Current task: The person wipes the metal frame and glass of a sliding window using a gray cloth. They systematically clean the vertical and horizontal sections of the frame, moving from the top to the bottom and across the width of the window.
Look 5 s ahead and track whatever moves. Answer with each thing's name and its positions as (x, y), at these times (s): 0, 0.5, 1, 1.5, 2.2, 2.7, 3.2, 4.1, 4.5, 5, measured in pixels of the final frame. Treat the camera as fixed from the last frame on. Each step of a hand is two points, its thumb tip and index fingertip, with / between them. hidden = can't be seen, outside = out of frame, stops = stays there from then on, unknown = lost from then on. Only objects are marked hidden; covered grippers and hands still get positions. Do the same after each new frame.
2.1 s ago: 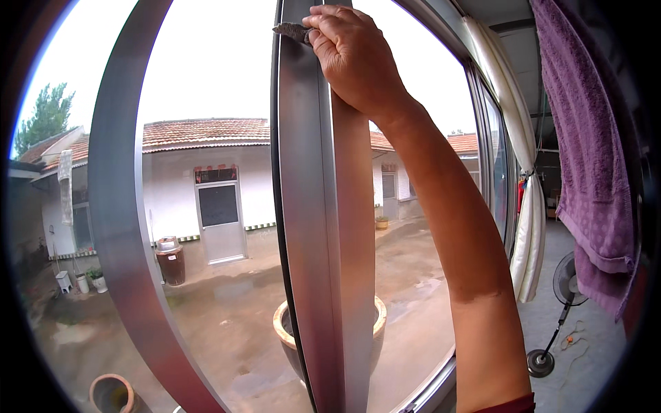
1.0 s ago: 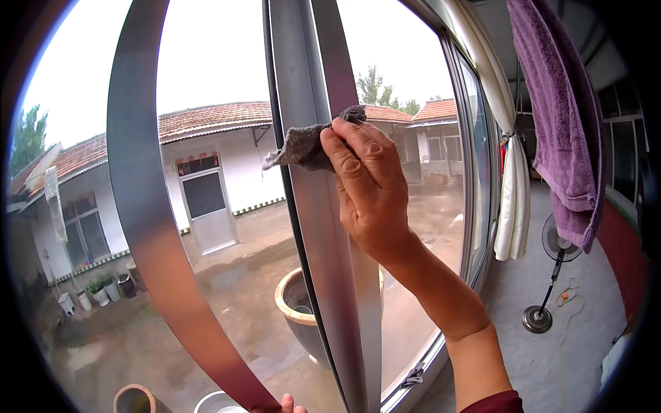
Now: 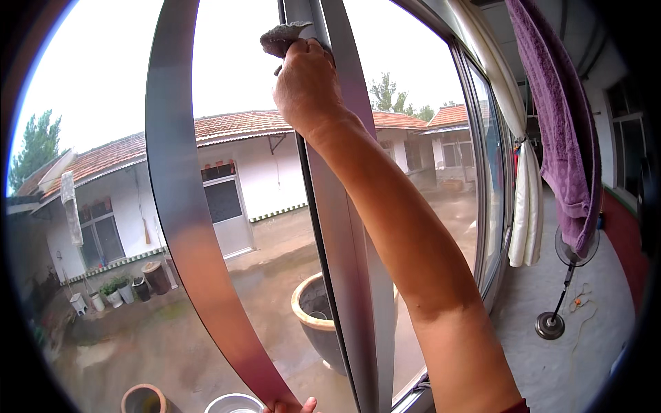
gray cleaning cloth: (285, 38) outside (298, 176) (353, 366) (302, 76) outside (293, 44) (324, 258) (355, 387) (359, 407)
right hand: (281, 74)/(299, 50) outside/(279, 2) (304, 201)/(313, 165) (351, 374)/(357, 355) (303, 108)/(314, 81) outside (295, 20)/(296, 17) (336, 261)/(340, 240) (355, 386)/(359, 372) (358, 411)/(364, 397)

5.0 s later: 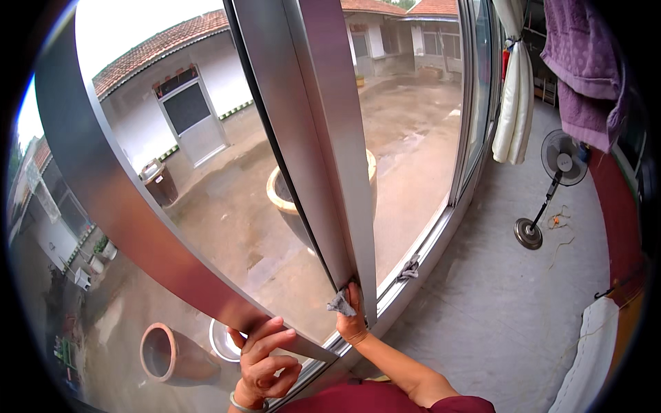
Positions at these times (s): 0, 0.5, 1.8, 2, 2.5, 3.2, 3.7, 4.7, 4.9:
gray cleaning cloth: (341, 303) (293, 197) hidden hidden hidden outside (290, 201) hidden hidden
left hand: (294, 367)/(291, 365) (300, 369)/(294, 367) (269, 362)/(253, 347) (270, 358)/(255, 345) (280, 357)/(265, 348) (285, 324)/(251, 313) (266, 340)/(228, 333) (258, 397)/(216, 385) (255, 402)/(217, 384)
right hand: (340, 306)/(344, 290) (300, 210)/(301, 174) unknown

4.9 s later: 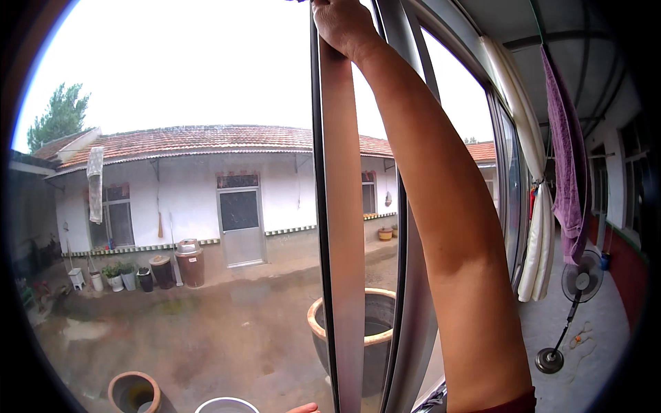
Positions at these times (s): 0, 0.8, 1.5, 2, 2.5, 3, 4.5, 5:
gray cleaning cloth: (305, 2) (309, 186) (326, 370) outside (318, 295) (301, 28) (334, 379) outside
left hand: outside outside outside outside outside/(329, 408) outside/(352, 410) outside outside
right hand: outside (325, 73)/(316, 53) (337, 377)/(330, 360) outside (327, 314)/(330, 272) (320, 22)/(312, 15) (341, 380)/(339, 363) outside

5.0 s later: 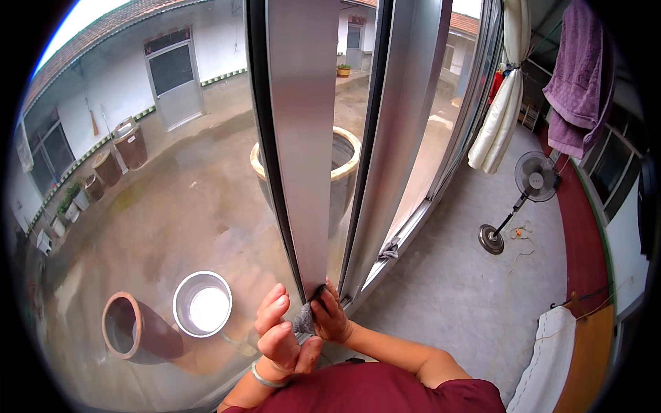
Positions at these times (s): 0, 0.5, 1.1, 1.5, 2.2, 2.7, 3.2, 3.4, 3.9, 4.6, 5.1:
gray cleaning cloth: (307, 315) (270, 225) (371, 174) (376, 96) (375, 104) outside hidden hidden hidden hidden (346, 201)
left hand: (311, 336)/(287, 324) (327, 328)/(294, 318) (328, 302)/(310, 298) (327, 303)/(316, 299) (324, 305)/(318, 297) (331, 308)/(313, 300) (333, 317)/(325, 295) (334, 319)/(332, 288) (340, 293)/(326, 288) (334, 294)/(311, 286) (329, 290)/(311, 279)
right hand: (307, 312)/(308, 301) (289, 234)/(276, 208) (377, 188)/(375, 167) (382, 110)/(387, 100) (336, 140)/(366, 99) outside unknown

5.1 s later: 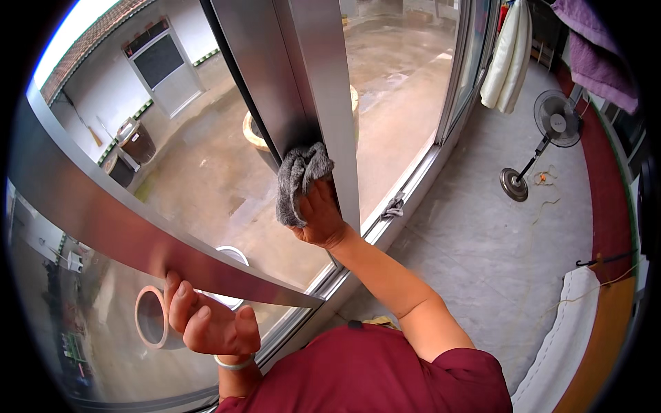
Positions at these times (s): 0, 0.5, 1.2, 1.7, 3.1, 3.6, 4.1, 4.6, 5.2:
gray cleaning cloth: (302, 178) (323, 241) (366, 225) (350, 230) outside hidden hidden hidden hidden
left hand: (243, 308)/(200, 308) (246, 304)/(211, 301) (252, 308)/(222, 310) (252, 307)/(240, 308) (263, 301)/(263, 298) (271, 312)/(264, 307) (272, 303)/(267, 297) (266, 306)/(267, 305) (254, 301)/(257, 306)
right hand: (282, 219)/(285, 190) (319, 253)/(318, 246) (353, 246)/(359, 225) (343, 226)/(362, 207) outside unknown

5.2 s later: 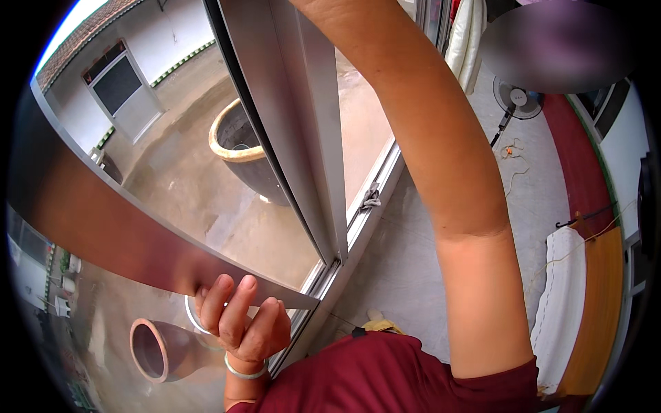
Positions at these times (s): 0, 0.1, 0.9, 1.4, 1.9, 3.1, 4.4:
gray cleaning cloth: hidden hidden (324, 179) (335, 236) (335, 253) (320, 139) hidden
left hand: (263, 302)/(268, 305) (261, 302)/(263, 305) (234, 260)/(223, 261) (231, 264)/(219, 263) (246, 255)/(225, 262) (252, 270)/(248, 267) (266, 269)/(260, 269)
right hand: outside outside (301, 199)/(321, 174) (322, 246)/(334, 229) (328, 265)/(336, 252) (299, 156)/(325, 124) unknown

